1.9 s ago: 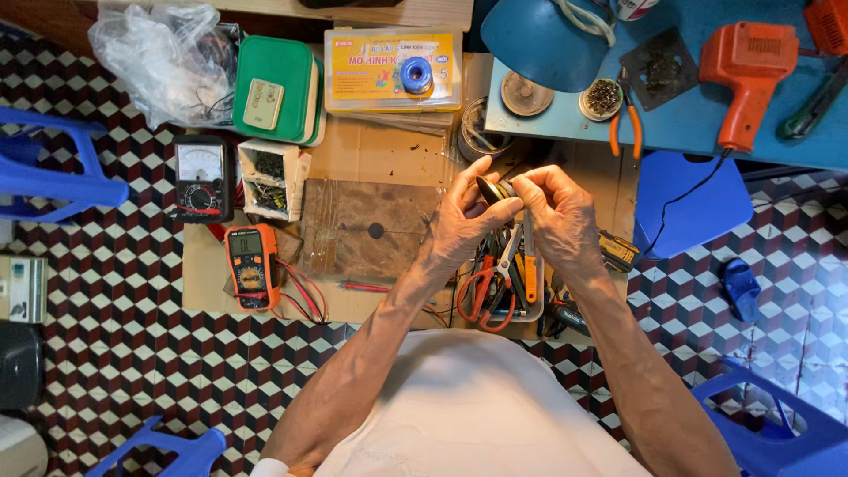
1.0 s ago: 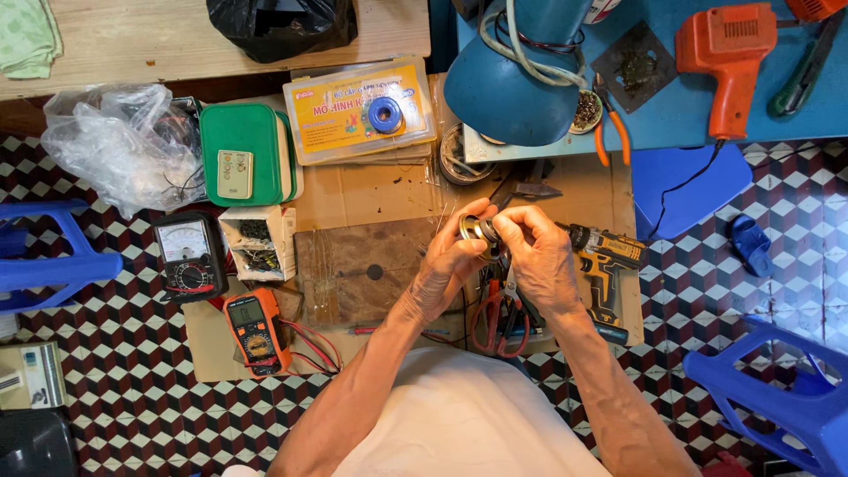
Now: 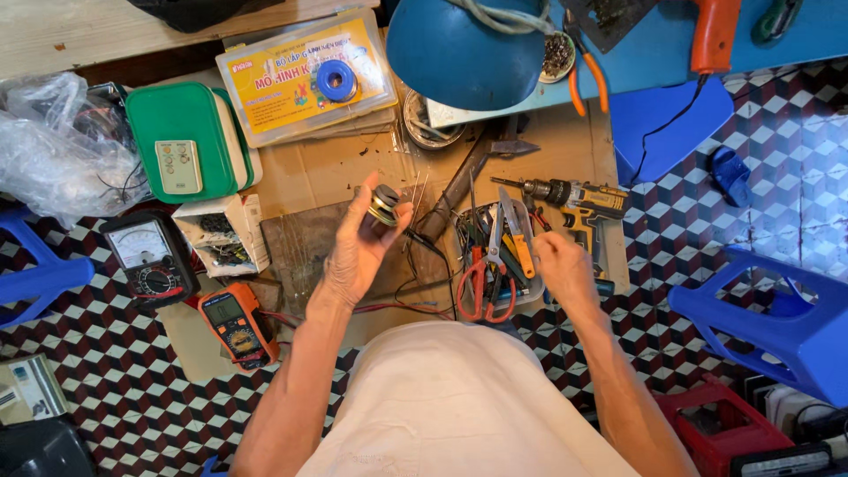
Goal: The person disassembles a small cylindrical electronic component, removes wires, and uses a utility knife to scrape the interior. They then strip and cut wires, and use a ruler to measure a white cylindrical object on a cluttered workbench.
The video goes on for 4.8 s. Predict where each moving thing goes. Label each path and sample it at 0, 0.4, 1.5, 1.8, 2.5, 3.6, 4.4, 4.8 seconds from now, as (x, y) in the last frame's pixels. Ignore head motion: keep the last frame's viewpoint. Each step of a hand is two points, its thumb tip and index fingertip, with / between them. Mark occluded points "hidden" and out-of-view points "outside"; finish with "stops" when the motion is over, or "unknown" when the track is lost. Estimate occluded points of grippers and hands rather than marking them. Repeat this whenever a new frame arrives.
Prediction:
small round speaker: (382, 212) (338, 235) (375, 241) (392, 249) (425, 247) (431, 248) (433, 252) (440, 251)
yellow-handled knife: (517, 236) (519, 228) (599, 290) (525, 274) (483, 264) (457, 277) (452, 267) (464, 281)
dark round speaker magnet: (386, 197) (340, 222) (381, 232) (402, 242) (433, 241) (438, 240) (443, 246) (451, 250)
left hand: (362, 191)/(379, 176) (307, 220)/(337, 215) (352, 229)/(372, 217) (372, 236)/(388, 221) (411, 240)/(418, 215) (403, 238)/(426, 214) (404, 237)/(439, 225) (421, 247)/(442, 219)
right hand: (540, 241)/(539, 238) (519, 252)/(521, 239) (602, 269)/(592, 255) (533, 257)/(510, 251) (495, 243)/(463, 244) (459, 267)/(453, 239) (447, 275)/(452, 235) (455, 275)/(452, 234)

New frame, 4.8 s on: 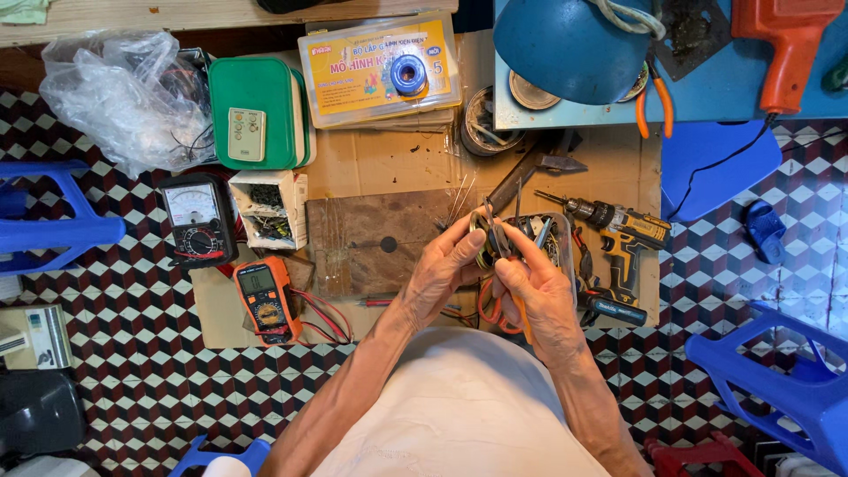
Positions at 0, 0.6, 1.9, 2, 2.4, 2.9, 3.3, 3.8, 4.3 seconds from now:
yellow-handled knife: (509, 272) (507, 261) (518, 282) (517, 282) (517, 283) (518, 271) (522, 267) (521, 281) (525, 280)
left hand: (474, 231)/(491, 210) (495, 251)/(485, 202) (490, 245)/(491, 211) (490, 245)/(491, 209) (494, 253)/(490, 208) (493, 252)/(488, 209) (484, 222)/(515, 244) (495, 260)/(492, 212) (504, 275)/(498, 206)
right hand: (501, 264)/(499, 226) (509, 262)/(507, 231) (522, 261)/(505, 230) (522, 262)/(505, 231) (513, 267)/(506, 235) (524, 255)/(503, 229) (526, 258)/(509, 236) (519, 267)/(507, 239) (524, 262)/(507, 244)

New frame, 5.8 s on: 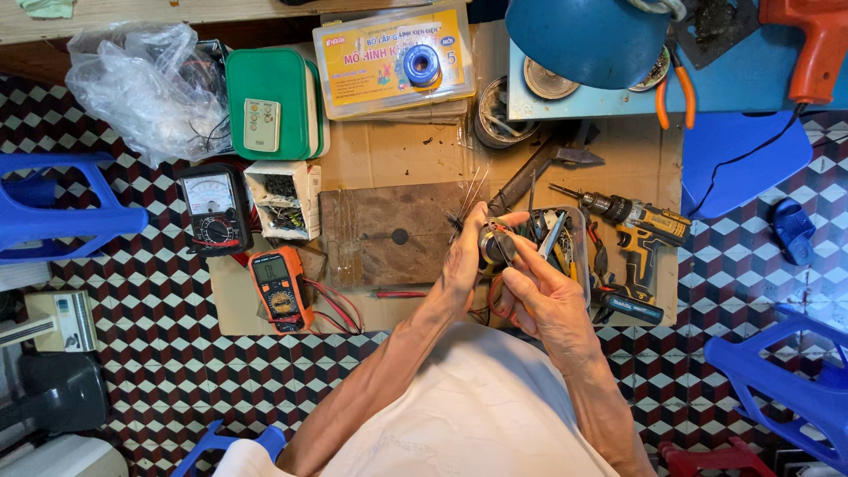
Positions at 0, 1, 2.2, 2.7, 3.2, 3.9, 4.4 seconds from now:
small round speaker: (493, 249) (493, 250) (411, 265) (348, 258) (353, 238) (431, 192) (505, 166)
yellow-handled knife: (517, 269) (523, 272) (458, 133) (438, 224) (433, 229) (503, 202) (553, 193)
dark round speaker magnet: (504, 245) (518, 244) hidden hidden hidden hidden (437, 222)
left hand: (476, 204)/(527, 216) (476, 211)/(519, 229) (385, 241)/(415, 230) (314, 248)/(344, 226) (324, 226)/(352, 205) (401, 171)/(438, 153) (488, 150)/(511, 129)
right hand: (510, 274)/(507, 235) (523, 259)/(507, 269) (462, 139)/(468, 143) (440, 237)/(450, 239) (437, 236)/(432, 228) (496, 217)/(494, 235) (536, 180)/(523, 173)

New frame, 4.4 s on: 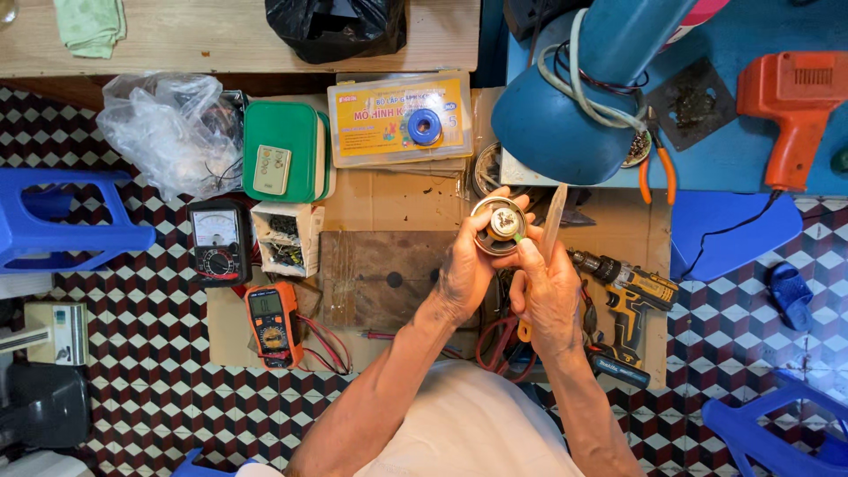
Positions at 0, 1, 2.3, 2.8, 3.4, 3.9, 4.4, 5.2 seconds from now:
small round speaker: (500, 225) (501, 226) (506, 229) (507, 234) (512, 235) (508, 240) (512, 268) hidden
yellow-handled knife: (545, 254) (551, 240) (558, 251) (555, 255) (560, 255) (554, 258) (560, 252) (558, 305)
left hand: (484, 210)/(508, 189) (506, 223)/(502, 199) (508, 235)/(507, 193) (512, 230)/(511, 202) (507, 236)/(512, 202) (504, 229)/(515, 206) (529, 286)/(522, 241) (552, 120)/(547, 106)
right hand: (528, 242)/(518, 233) (512, 240)/(522, 228) (521, 242)/(530, 225) (518, 247)/(530, 228) (524, 248)/(533, 232) (520, 252)/(530, 238) (537, 252)/(523, 245) (548, 311)/(553, 304)

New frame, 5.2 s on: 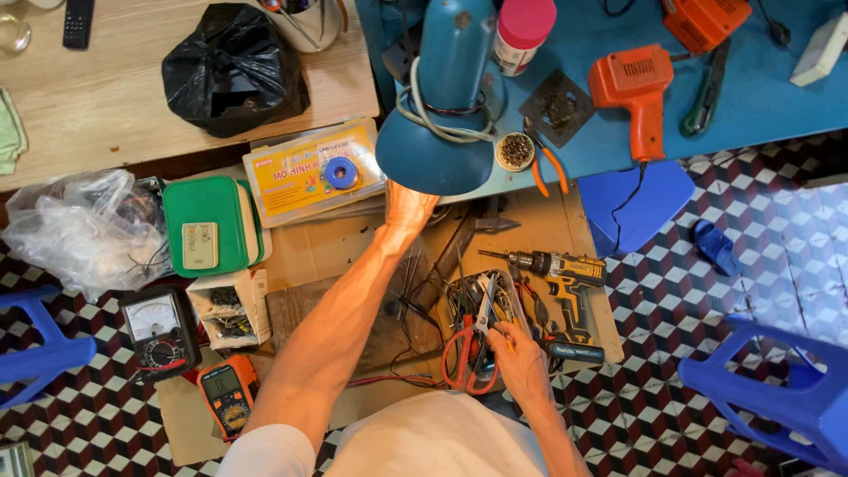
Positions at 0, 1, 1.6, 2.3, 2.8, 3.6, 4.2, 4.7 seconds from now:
dark round disc: (349, 331) (349, 331) (349, 331) (349, 331) (349, 331) (387, 307) (385, 323) hidden
dark round speaker magnet: (391, 309) (391, 309) (391, 309) (391, 309) (391, 309) (385, 312) (377, 327) (291, 314)
left hand: (446, 166)/(440, 156) (455, 156)/(450, 143) (462, 157)/(455, 142) (460, 152)/(453, 131) (343, 295)/(336, 289) (398, 312)/(392, 300) (395, 331)/(388, 328) (301, 318)/(316, 310)
right hand: (492, 333)/(498, 325) (512, 225)/(520, 217) (496, 186)/(502, 190) (448, 273)/(457, 285) (436, 341)/(437, 324) (439, 347)/(442, 332) (427, 334)/(425, 323) (325, 295)/(329, 296)

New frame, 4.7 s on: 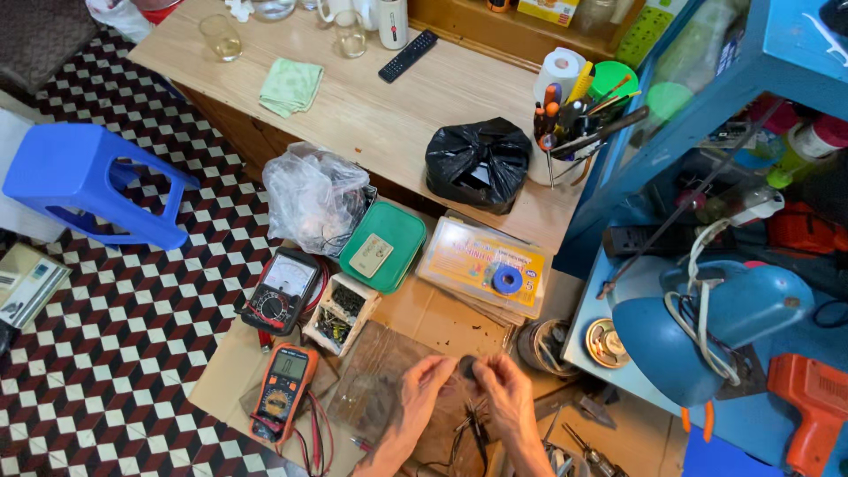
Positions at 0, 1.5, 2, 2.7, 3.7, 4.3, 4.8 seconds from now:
left hand: (447, 368)/(453, 367) (467, 387)/(448, 356) (375, 425)/(368, 428) (436, 356)/(436, 352) (444, 349)/(441, 346) (476, 381)/(475, 375) (528, 383)/(550, 373)
right hand: (480, 366)/(478, 366) (461, 369)/(465, 364) outside/(508, 468) (465, 422)/(470, 416) (487, 366)/(483, 369) (488, 397)/(477, 390) (516, 445)/(503, 448)

